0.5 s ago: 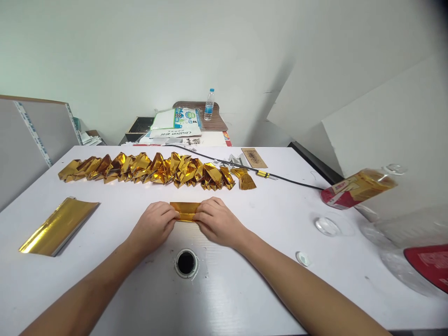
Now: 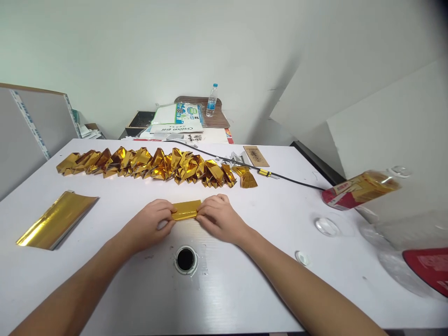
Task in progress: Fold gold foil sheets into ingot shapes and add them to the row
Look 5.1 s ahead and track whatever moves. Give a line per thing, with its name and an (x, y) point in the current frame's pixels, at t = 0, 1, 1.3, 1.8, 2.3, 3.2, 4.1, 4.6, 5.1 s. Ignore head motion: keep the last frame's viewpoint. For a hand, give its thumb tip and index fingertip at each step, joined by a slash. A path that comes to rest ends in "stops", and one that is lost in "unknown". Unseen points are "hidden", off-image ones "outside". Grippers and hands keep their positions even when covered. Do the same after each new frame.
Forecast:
gold foil sheet: (186, 210) (186, 209) (185, 210) (182, 211) (186, 209) (189, 215) (190, 222) (188, 217) (188, 217)
left hand: (172, 219)/(171, 225) (171, 218)/(168, 222) (171, 218)/(176, 219) (158, 224)/(170, 225) (169, 217)/(179, 210) (170, 218)/(184, 216) (181, 226)/(184, 224) (177, 224)/(183, 220) (177, 224)/(182, 222)
right hand: (197, 216)/(197, 219) (195, 210)/(197, 214) (195, 211)/(195, 212) (209, 220)/(206, 222) (199, 214)/(193, 200) (197, 230)/(194, 217) (197, 223)/(196, 218) (198, 224)/(196, 223) (201, 222)/(194, 221)

